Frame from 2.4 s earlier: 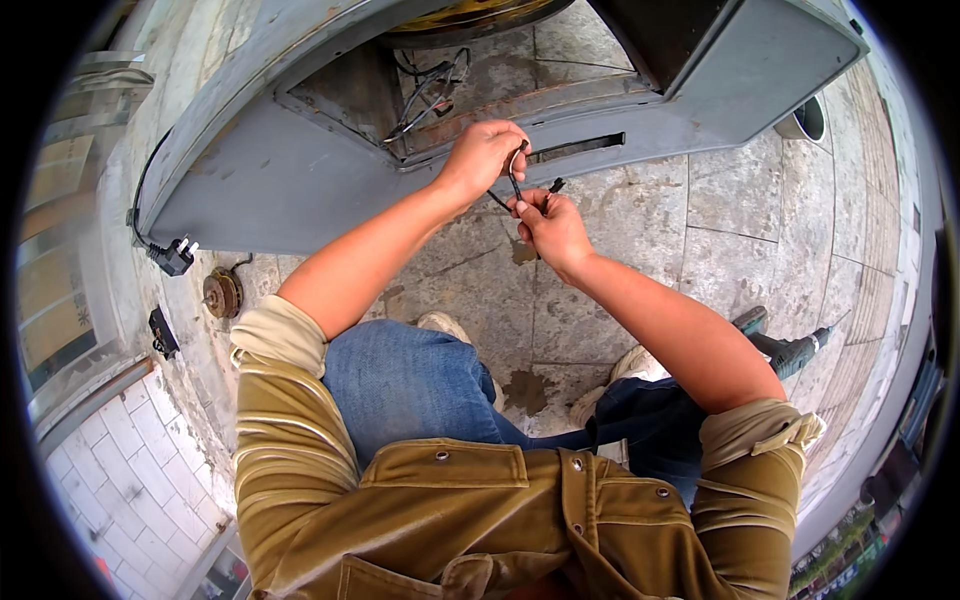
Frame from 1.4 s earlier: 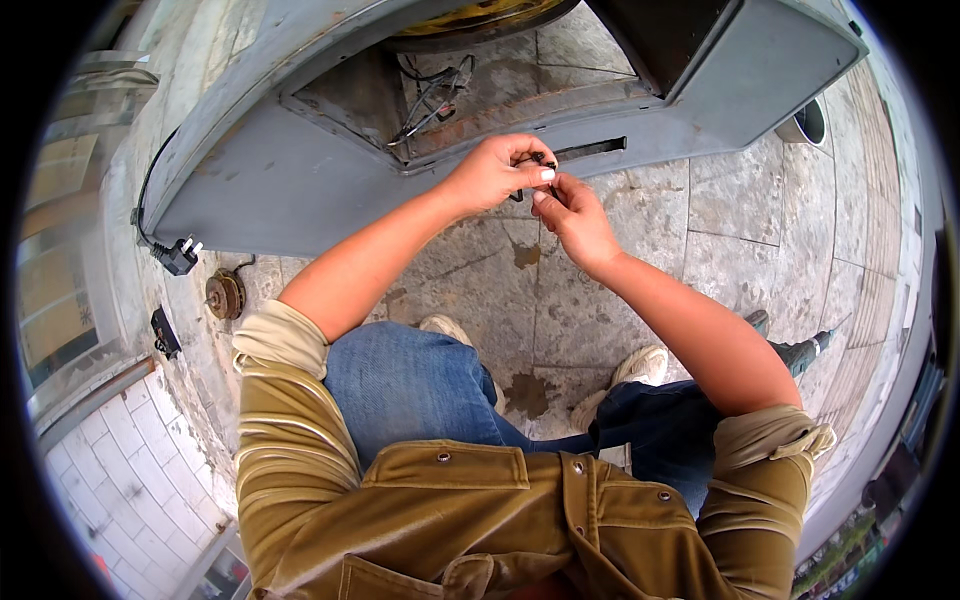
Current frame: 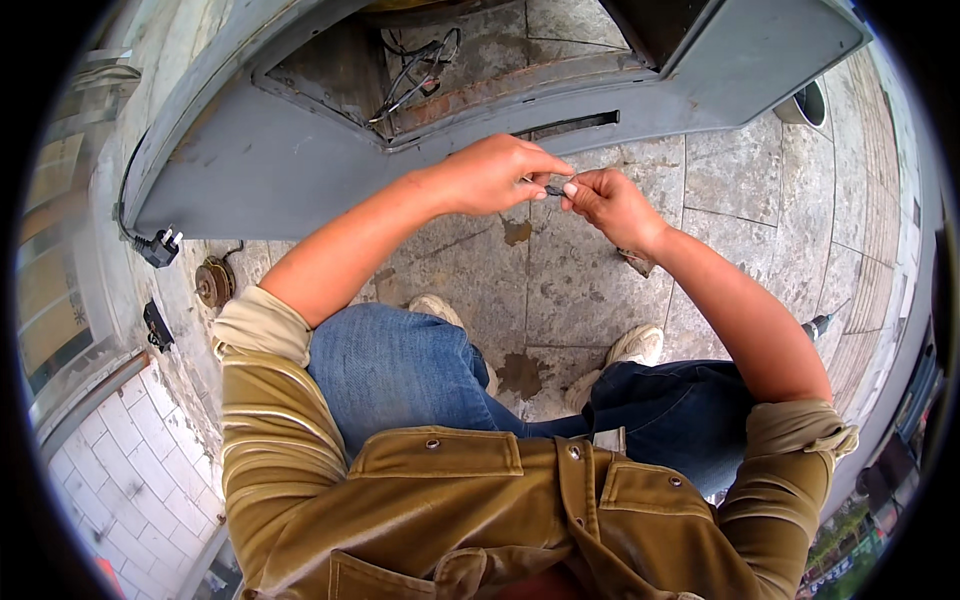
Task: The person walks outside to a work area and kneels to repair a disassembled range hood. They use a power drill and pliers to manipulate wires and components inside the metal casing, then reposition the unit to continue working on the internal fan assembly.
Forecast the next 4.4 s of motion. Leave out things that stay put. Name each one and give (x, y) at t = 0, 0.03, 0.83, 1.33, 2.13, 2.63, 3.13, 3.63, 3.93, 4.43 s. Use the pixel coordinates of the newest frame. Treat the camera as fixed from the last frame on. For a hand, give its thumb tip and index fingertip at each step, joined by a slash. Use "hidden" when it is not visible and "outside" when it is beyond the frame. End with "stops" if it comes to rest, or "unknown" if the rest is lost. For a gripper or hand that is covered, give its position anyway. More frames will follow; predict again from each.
white light strip: (633, 259) (635, 261) (640, 222) (591, 213) (586, 239) (588, 240) (572, 238) (573, 231) (570, 229) (557, 202)
black wire with connector: (552, 189) (552, 189) (569, 167) (551, 119) (537, 126) (543, 146) (545, 134) (552, 130) stops
left hand: (536, 194)/(569, 178) (537, 194)/(570, 175) (540, 158)/(538, 146) (530, 121)/(531, 119) (513, 160)/(511, 145) (510, 189)/(513, 163) (511, 186)/(510, 155) (516, 196)/(537, 158) (526, 187)/(535, 145) (534, 184)/(533, 153)
right hand: (562, 188)/(566, 213) (562, 187)/(566, 212) (647, 173)/(631, 171) (591, 220)/(598, 204) (598, 193)/(586, 199) (603, 184)/(593, 199) (578, 182)/(572, 198) (582, 178)/(575, 193) (578, 178)/(574, 195) (580, 158)/(569, 168)

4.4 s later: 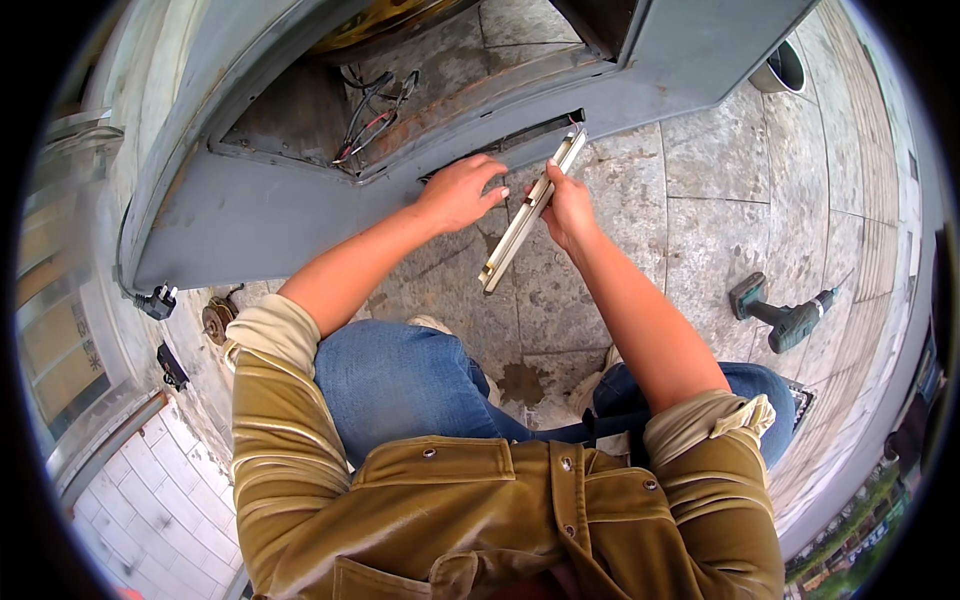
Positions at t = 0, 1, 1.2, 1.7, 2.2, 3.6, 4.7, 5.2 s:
white light strip: (533, 210) (502, 148) (503, 146) (502, 144) (504, 143) (495, 146) stops
left hand: (505, 196)/(502, 165) (442, 188)/(460, 168) (440, 184)/(461, 163) (444, 181)/(458, 162) (445, 180)/(453, 166) (440, 174)/(453, 192) (441, 176)/(454, 189) (461, 196)/(458, 191)
right hand: (551, 162)/(542, 174) (563, 131)/(566, 137) (565, 128)/(574, 133) (570, 125)/(574, 130) (578, 135)/(606, 113) (584, 130)/(607, 112) (563, 120)/(570, 132) (501, 153)/(510, 159)

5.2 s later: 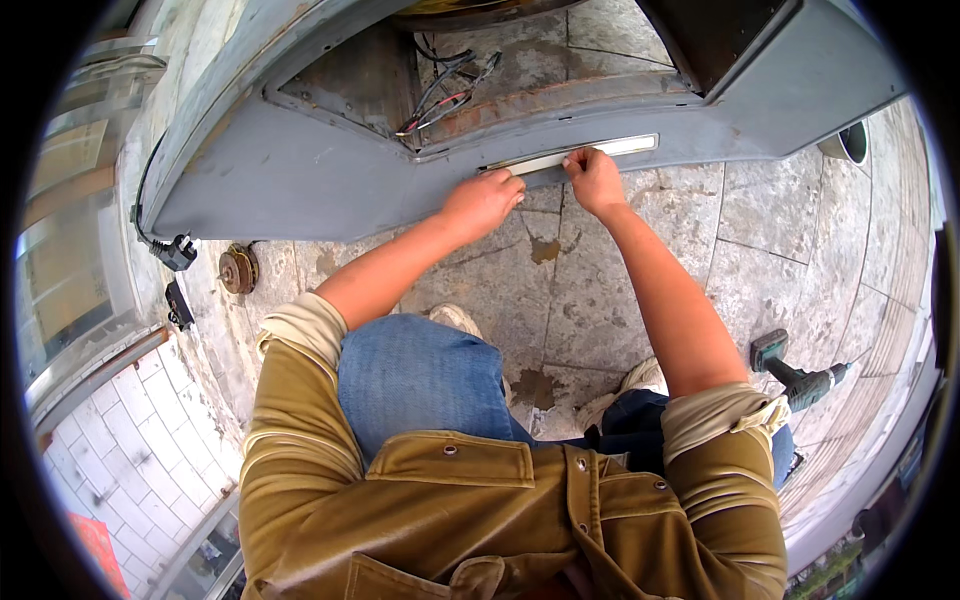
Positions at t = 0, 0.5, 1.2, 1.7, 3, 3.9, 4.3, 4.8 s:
grey metal range hood: (502, 102) (502, 102) (502, 102) (502, 102) (463, 22) outside outside hidden
white light strip: (570, 156) (564, 137) (558, 150) outside stops
left hand: (520, 197)/(516, 191) (518, 182)/(524, 176) (510, 193)/(502, 190) (537, 179)/(539, 189) (278, 227)/(274, 203) unknown
right hand: (567, 160)/(575, 168) (565, 158)/(568, 167) (550, 169)/(555, 171) (563, 189)/(565, 193) (634, 39)/outside unknown

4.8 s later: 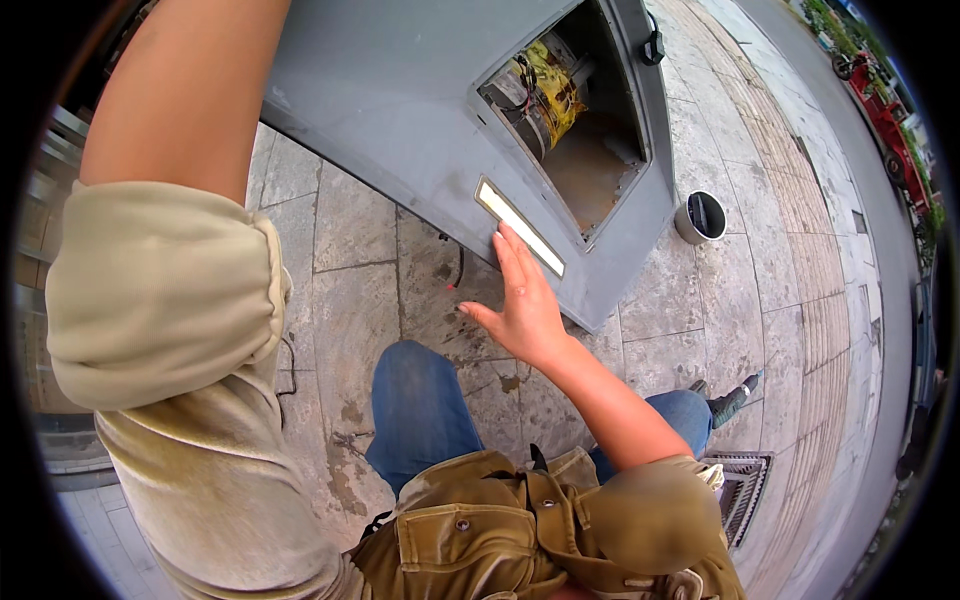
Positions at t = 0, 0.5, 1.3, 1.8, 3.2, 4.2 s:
grey metal range hood: (495, 120) (530, 122) (545, 128) (543, 109) (542, 81) (519, 110)
right hand: (469, 307)/(500, 234) (498, 239)/(538, 190) (511, 236)/(542, 174) (526, 247)/(554, 183) (551, 242)/(589, 235) (637, 62)/(680, 53)

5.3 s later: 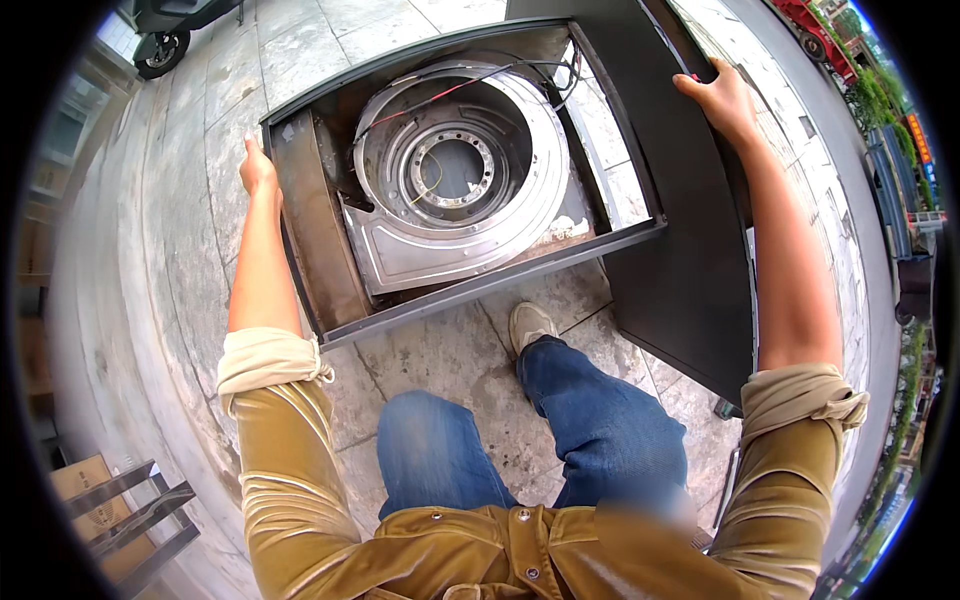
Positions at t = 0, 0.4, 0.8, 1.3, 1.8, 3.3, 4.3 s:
grey metal range hood: (533, 187) (525, 177) (525, 170) (496, 143) (485, 150) (544, 175) (548, 164)
left hand: (250, 134)/(265, 149) (259, 125)/(269, 145) (259, 134)/(271, 146) (281, 121)/(294, 134) (281, 115)/(285, 130) (291, 221)/(285, 220) (296, 226)/(284, 224)
right hand: (682, 81)/(716, 62) (665, 75)/(697, 60) (685, 84)/(714, 69) (674, 59)/(707, 49) (659, 55)/(693, 47) (729, 241)/(770, 211) (735, 252)/(775, 220)

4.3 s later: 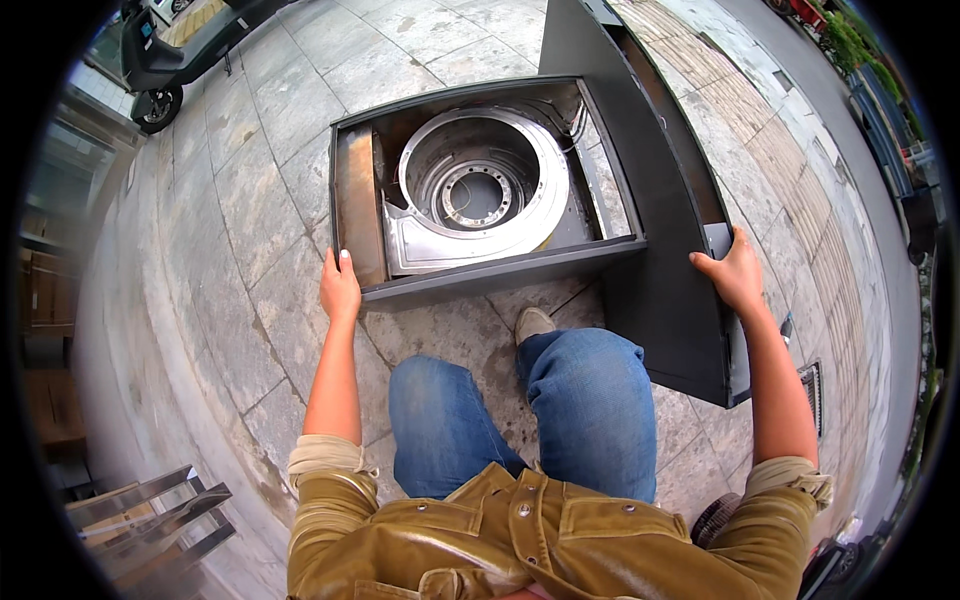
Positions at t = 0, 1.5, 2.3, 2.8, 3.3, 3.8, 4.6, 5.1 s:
grey metal range hood: (547, 202) (558, 156) (557, 157) (565, 161) (568, 168) (576, 166) (569, 155) (643, 48)
black wire with connector: hidden (638, 96) (638, 96) (618, 109) (615, 125) (666, 58) (667, 39) (639, 26)
left hand: (344, 253)/(329, 250) (503, 259)/(475, 229) (559, 164)/(565, 145) (616, 51)/(614, 41) (614, 57)/(610, 51) (676, 9)/(668, 5) outside outside
right hand: (698, 260)/(735, 230) (689, 277)/(727, 240) (685, 281)/(724, 247) (683, 280)/(721, 246) (689, 276)/(726, 244) (692, 274)/(728, 240) (693, 271)/(731, 243) (657, 25)/(665, 20)

